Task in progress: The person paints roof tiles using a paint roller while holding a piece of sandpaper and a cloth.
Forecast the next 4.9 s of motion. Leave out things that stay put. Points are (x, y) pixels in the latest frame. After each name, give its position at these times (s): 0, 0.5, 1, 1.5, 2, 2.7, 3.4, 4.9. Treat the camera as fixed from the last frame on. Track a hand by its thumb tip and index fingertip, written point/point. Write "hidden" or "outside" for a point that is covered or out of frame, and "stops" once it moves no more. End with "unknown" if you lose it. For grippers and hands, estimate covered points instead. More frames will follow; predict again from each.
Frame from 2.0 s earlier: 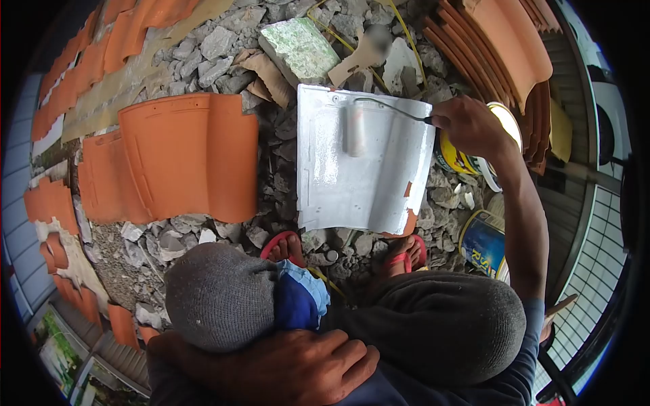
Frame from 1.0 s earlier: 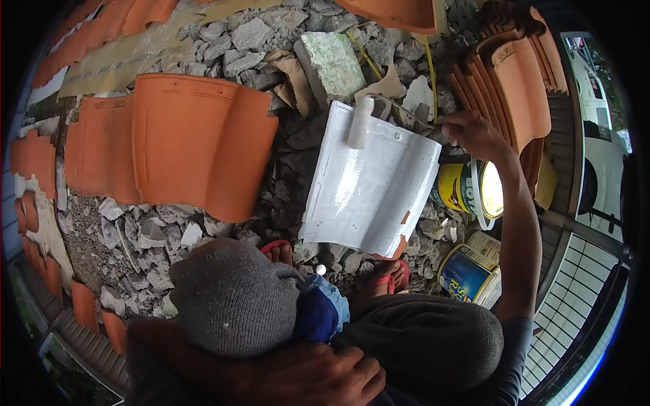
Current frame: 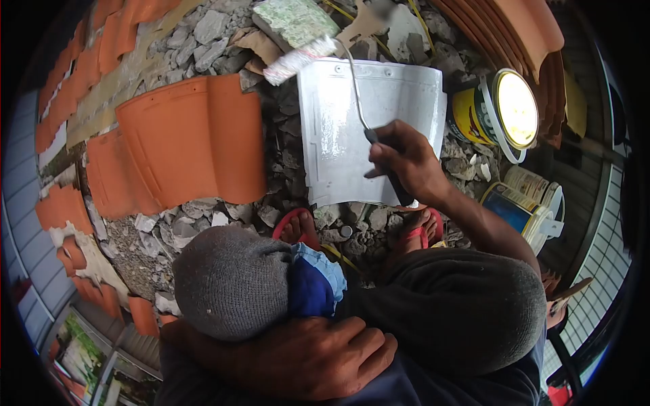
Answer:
small paint roller: (300, 60) (329, 183) (328, 196) (359, 213) (342, 200) (405, 188) (452, 197) (472, 166)
blue cloth: (315, 282) (331, 396) outside outside hidden hidden hidden hidden
left hand: (348, 361)/(380, 338) outside outside/(372, 402) outside/(370, 397) (365, 403)/(358, 394) (372, 398)/(362, 393) (368, 393)/(360, 389) (386, 392)/(374, 389)
right hand: (373, 146)/(373, 141) (379, 257)/(386, 247) (348, 269)/(356, 262) (334, 282)/(330, 281) (297, 271)/(293, 276) (349, 228)/(347, 227) (409, 235)/(404, 237) (440, 197)/(432, 199)

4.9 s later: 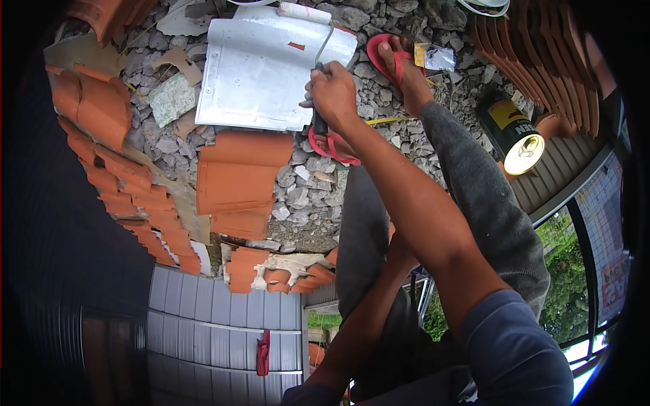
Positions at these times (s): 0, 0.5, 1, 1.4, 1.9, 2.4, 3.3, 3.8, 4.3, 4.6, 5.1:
small paint roller: (305, 14) (294, 30) (274, 44) (260, 38) (222, 51) (314, 60) (238, 85) (281, 55) (328, 24) (330, 65) (352, 36)
blue cloth: hidden hidden hidden hidden (438, 254) (439, 251) (446, 250) (437, 257) (360, 290) (350, 289) (241, 138)
left hand: (437, 223)/(431, 222) (443, 228)/(435, 219) (455, 229)/(445, 212) (458, 223)/(446, 204) (452, 210)/(446, 208) (447, 204)/(448, 200) (446, 203)/(444, 205) (438, 215)/(436, 214) (363, 264)/(358, 252) (353, 273)/(350, 253) (249, 97)/(248, 93)
right hand: (313, 69)/(313, 74) (310, 98)/(312, 99) (297, 106)/(299, 110) (307, 95)/(312, 92) (295, 61)/(296, 54) (389, 83)/(383, 74) (249, 44)/(257, 40) (357, 94)/(357, 92) (348, 85)/(352, 84) (350, 129)/(350, 126) (358, 107)/(357, 102)

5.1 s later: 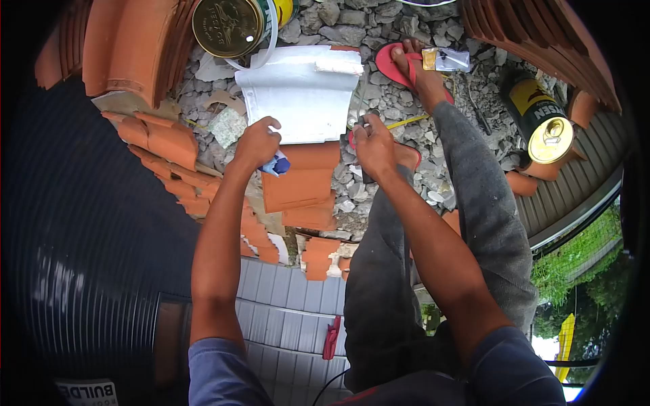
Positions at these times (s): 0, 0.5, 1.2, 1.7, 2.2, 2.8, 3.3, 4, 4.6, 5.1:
small paint roller: (338, 66) (342, 66) (341, 55) (343, 65) (347, 70) (348, 91) (336, 74) outside hidden hidden
blue cloth: (275, 163) (237, 105) (242, 116) (241, 117) (243, 115) (247, 110) (268, 113) (448, 162) outside (472, 46)
blue-labelled bucket of white paint: outside outside outside outside outside outside outside outside outside (347, 9)
left hand: (274, 134)/(275, 129) (249, 94)/(244, 71) (254, 102)/(246, 84) (252, 102)/(245, 81) (256, 103)/(249, 81) (257, 98)/(247, 76) (266, 96)/(237, 75) (436, 121)/(418, 96) outside (366, 8)/(384, 24)
right hand: (356, 127)/(358, 121) (361, 128)/(364, 121) (355, 113)/(359, 106) (358, 121)/(361, 118) (360, 131)/(361, 127) (356, 149)/(357, 149) (354, 150)/(359, 142) (489, 303)/(508, 235) (548, 283)/(561, 253) (582, 227)/(582, 222)

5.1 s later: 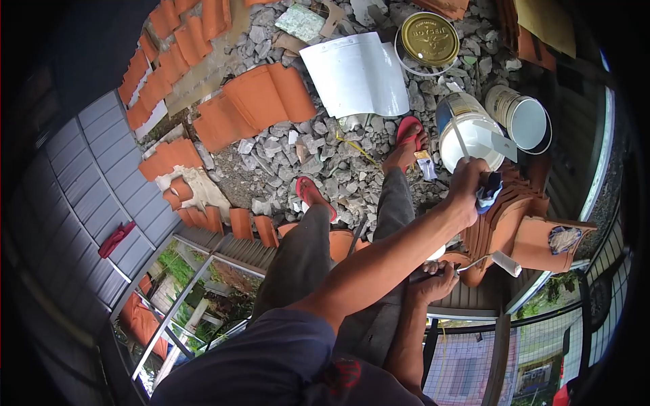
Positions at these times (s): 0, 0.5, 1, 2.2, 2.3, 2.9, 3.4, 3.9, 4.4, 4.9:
small paint roller: (506, 264) (487, 251) (313, 234) hidden hidden (269, 191) (260, 180) (455, 241) (448, 211) (491, 311)
blue cloth: (489, 191) (313, 262) (244, 239) (233, 209) (233, 207) (254, 219) (271, 225) (319, 221) (360, 246) (383, 293)
blue-labelled bucket of white paint: (468, 137) (351, 170) (272, 203) (245, 195) (245, 194) (248, 189) stops
left hand: (488, 168)/(486, 173) (308, 240)/(310, 225) (236, 230)/(238, 229) (227, 210)/(228, 207) (227, 208)/(228, 207) (247, 215)/(250, 212) (260, 218)/(276, 205) (319, 226)/(316, 197) (351, 262)/(364, 230) (297, 223)/(294, 218)
right hand: (451, 263)/(451, 264) (426, 262)/(425, 265) (318, 258)/(321, 262) (292, 242)/(295, 237) (293, 241)/(296, 237) (277, 240)/(280, 236) (271, 238)/(278, 230) (374, 256)/(376, 267) (372, 245)/(374, 234) (406, 304)/(415, 282)

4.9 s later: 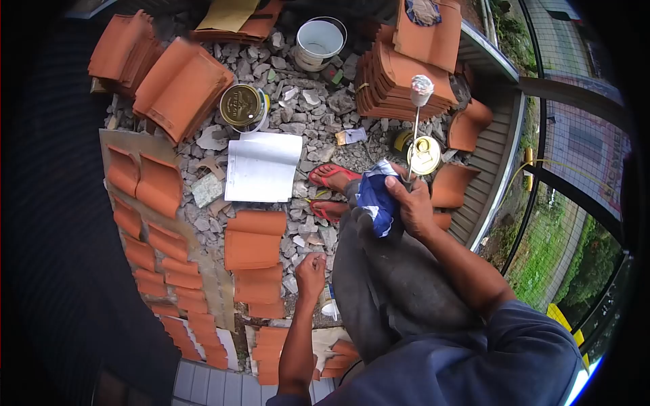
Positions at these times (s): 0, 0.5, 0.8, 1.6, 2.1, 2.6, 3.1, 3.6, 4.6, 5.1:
small paint roller: (421, 89) (428, 32) outside outside hidden hidden hidden hidden hidden hidden
blue cloth: (378, 199) (363, 137) (359, 59) (335, 34) (425, 63) hidden hidden hidden hidden hidden
black sandpaper with yellow backing: (227, 13) (227, 13) (227, 13) outside (179, 38) hidden hidden hidden hidden hidden
left hand: (324, 256)/(321, 257) (269, 144)/(269, 154) (259, 40)/(253, 35) outside (85, 201)/(79, 158) unknown
right hand: (389, 178)/(384, 166) (383, 112)/(375, 108) (376, 37)/(372, 50) (349, 21)/(350, 29) outside unknown

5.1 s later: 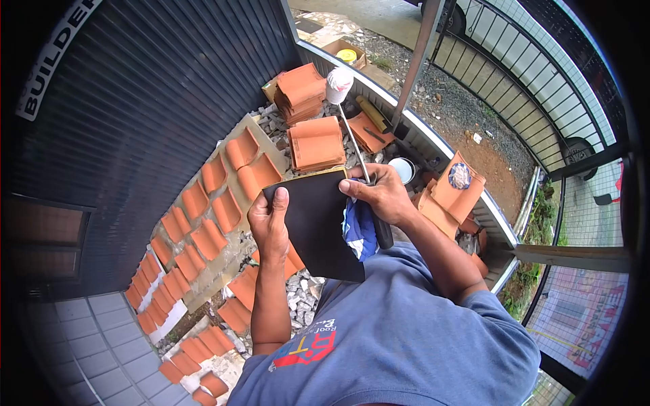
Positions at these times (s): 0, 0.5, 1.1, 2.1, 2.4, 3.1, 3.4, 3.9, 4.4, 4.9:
small paint roller: (339, 84) (368, 86) (419, 88) (373, 84) (290, 144) (212, 244) (253, 278) (256, 292) (254, 320) (276, 325)
blue cloth: (360, 225) (374, 233) (402, 228) (359, 223) (334, 261) (295, 294) (314, 326) (294, 346) (300, 352) (308, 333)
black sandpaper with yellow backing: (317, 223) (329, 217) (361, 210) (310, 227) (293, 269) (279, 319) (292, 352) (280, 355) (295, 360) (300, 338)
left hand: (281, 191)/(286, 193) (277, 188)/(292, 184) (323, 172)/(327, 179) (277, 241)/(293, 246) (281, 287)/(289, 297) (293, 351)/(300, 346) (309, 394)/(302, 371) (286, 358)/(288, 348) (299, 358)/(300, 356) (301, 336)/(303, 336)
right hand: (340, 185)/(348, 187) (364, 187)/(364, 185) (397, 178)/(396, 181) (342, 181)/(347, 175) (303, 227)/(318, 231) (262, 285)/(264, 284) (286, 315)/(287, 313) (285, 331)/(281, 323) (291, 336)/(295, 331) (288, 320)/(283, 315)

